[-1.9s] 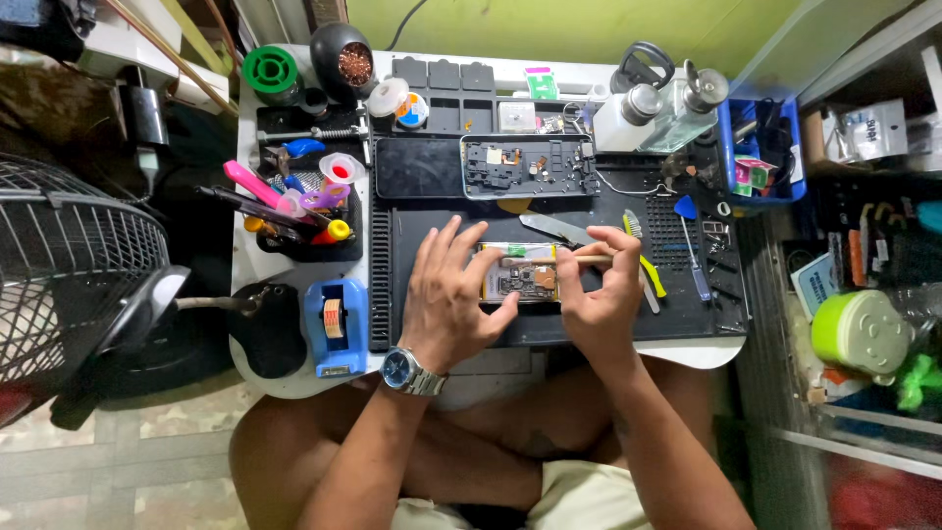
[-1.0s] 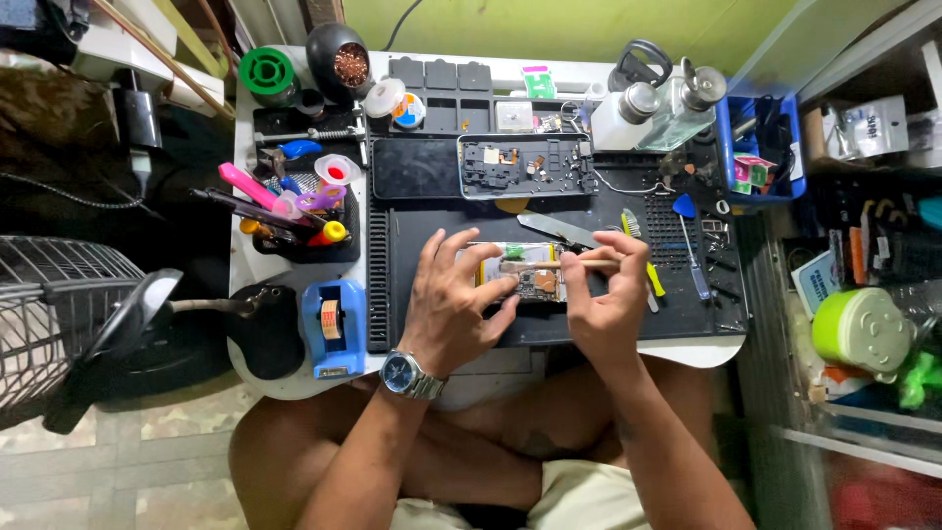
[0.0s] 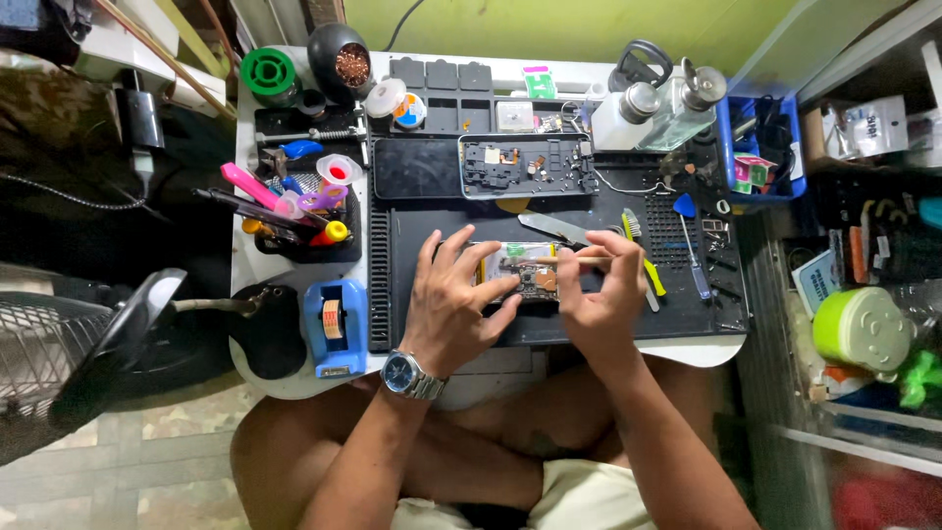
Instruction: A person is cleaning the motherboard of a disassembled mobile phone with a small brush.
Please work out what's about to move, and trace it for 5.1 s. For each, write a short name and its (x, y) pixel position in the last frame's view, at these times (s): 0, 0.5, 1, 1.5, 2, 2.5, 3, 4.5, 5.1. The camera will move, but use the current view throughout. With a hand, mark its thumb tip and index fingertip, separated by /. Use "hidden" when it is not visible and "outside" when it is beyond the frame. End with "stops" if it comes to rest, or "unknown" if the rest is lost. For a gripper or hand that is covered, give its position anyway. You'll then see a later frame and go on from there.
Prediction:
small wooden-handled brush: (568, 259) (582, 258) (585, 263) (581, 265) (599, 258) (584, 263) (599, 259) (609, 267) (628, 276)
left hand: (517, 297)/(516, 283) (517, 298)/(516, 284) (518, 298)/(516, 284) (517, 298)/(515, 282) (516, 297)/(514, 283) (518, 296)/(516, 282) (516, 297)/(514, 283) (516, 296)/(519, 279) (515, 260)/(512, 257)
right hand: (566, 249)/(590, 235) (585, 247)/(611, 234) (585, 251)/(615, 236) (590, 253)/(615, 236) (602, 246)/(633, 232) (583, 250)/(610, 233) (590, 245)/(616, 232) (619, 256)/(655, 241) (645, 268)/(683, 263)

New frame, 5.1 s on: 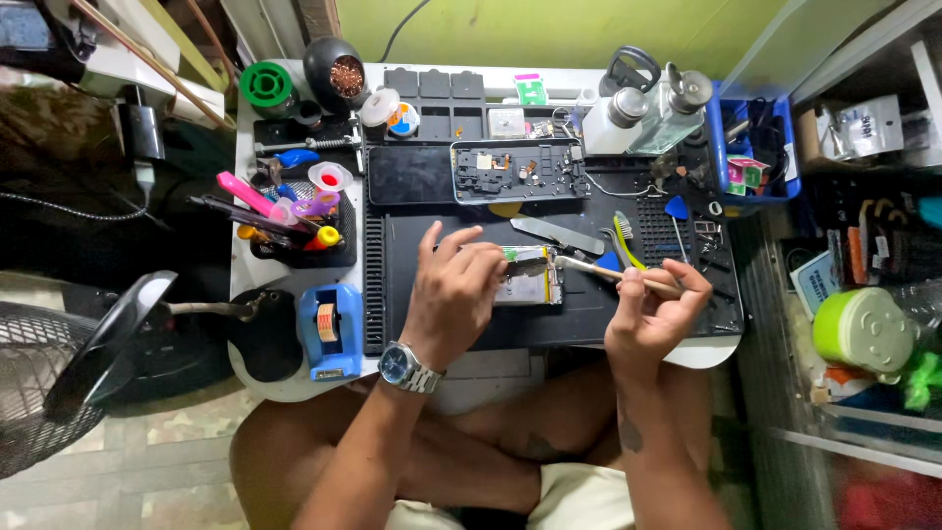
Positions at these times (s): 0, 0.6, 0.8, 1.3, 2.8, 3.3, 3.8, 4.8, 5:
small wooden-handled brush: (618, 277) (618, 277) (614, 277) (614, 278) (573, 260) (566, 259) (574, 260) (585, 262) (576, 265)
left hand: (505, 263)/(502, 260) (499, 260)/(503, 247) (474, 272)/(478, 263) (515, 299)/(522, 282) (514, 303)/(513, 287) (514, 303)/(511, 288) stops
right hand: (635, 269)/(671, 263) (628, 269)/(662, 264) (621, 270)/(657, 264) (624, 271)/(663, 267) (571, 249)/(594, 234) (565, 248)/(589, 231) (580, 248)/(602, 233) stops

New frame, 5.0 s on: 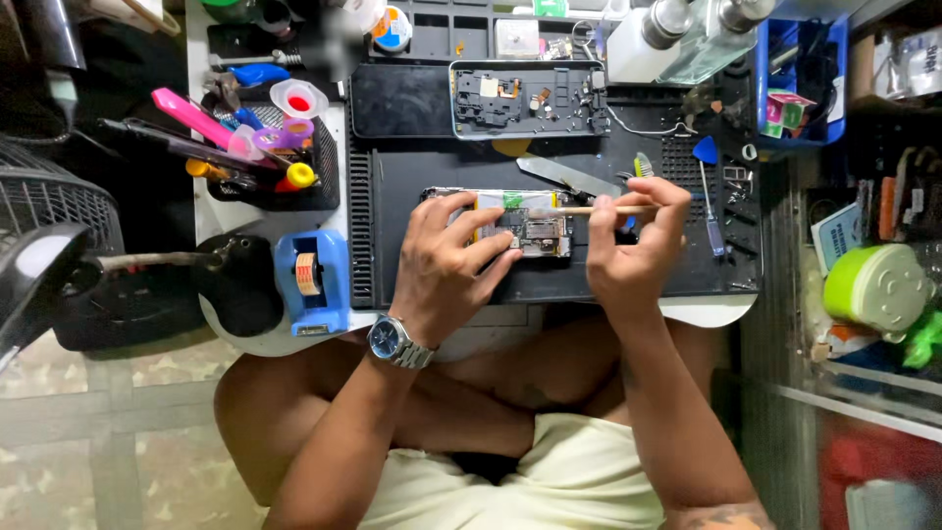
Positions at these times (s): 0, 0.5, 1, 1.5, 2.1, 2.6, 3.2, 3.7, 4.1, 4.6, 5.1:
right hand: (605, 192)/(632, 179) (616, 189)/(646, 177) (608, 192)/(636, 175) (596, 195)/(627, 179) (587, 197)/(645, 155) (576, 213)/(577, 220) (576, 215)/(578, 221) (581, 216)/(580, 224) stops

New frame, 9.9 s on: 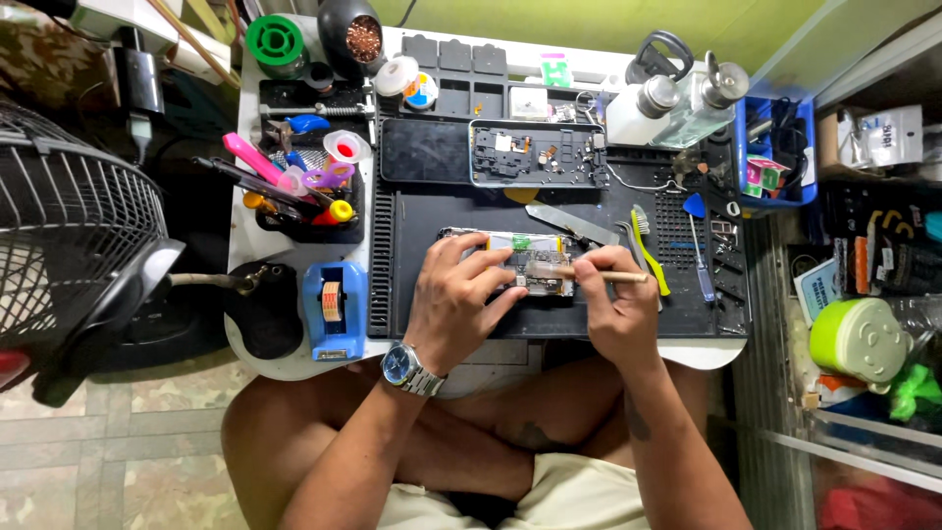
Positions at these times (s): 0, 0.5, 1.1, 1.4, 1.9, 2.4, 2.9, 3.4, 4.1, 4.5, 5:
small wooden-handled brush: (587, 274) (586, 274) (598, 279) (604, 292) (617, 284) (618, 276) (614, 273) (600, 281) stops
right hand: (581, 261)/(578, 270) (584, 262)/(577, 270) (594, 265)/(592, 279) (594, 278)/(593, 291) (610, 271)/(605, 283) (616, 262)/(611, 273) (618, 257)/(609, 270) (597, 269)/(593, 283) (591, 273)/(587, 284) (594, 272)/(586, 281) (599, 263)/(594, 277)

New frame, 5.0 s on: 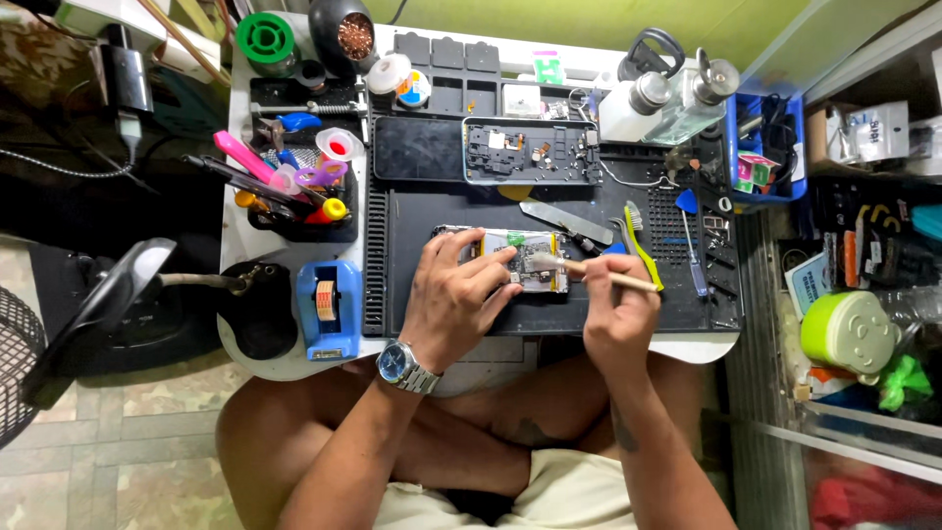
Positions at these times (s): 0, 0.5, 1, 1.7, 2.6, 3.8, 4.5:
small wooden-handled brush: (593, 274) (585, 276) (586, 283) (602, 276) (611, 276) stops
right hand: (594, 258)/(589, 272) (579, 265)/(577, 276) (583, 271)/(582, 285) (598, 263)/(593, 277) (612, 263)/(607, 279) stops

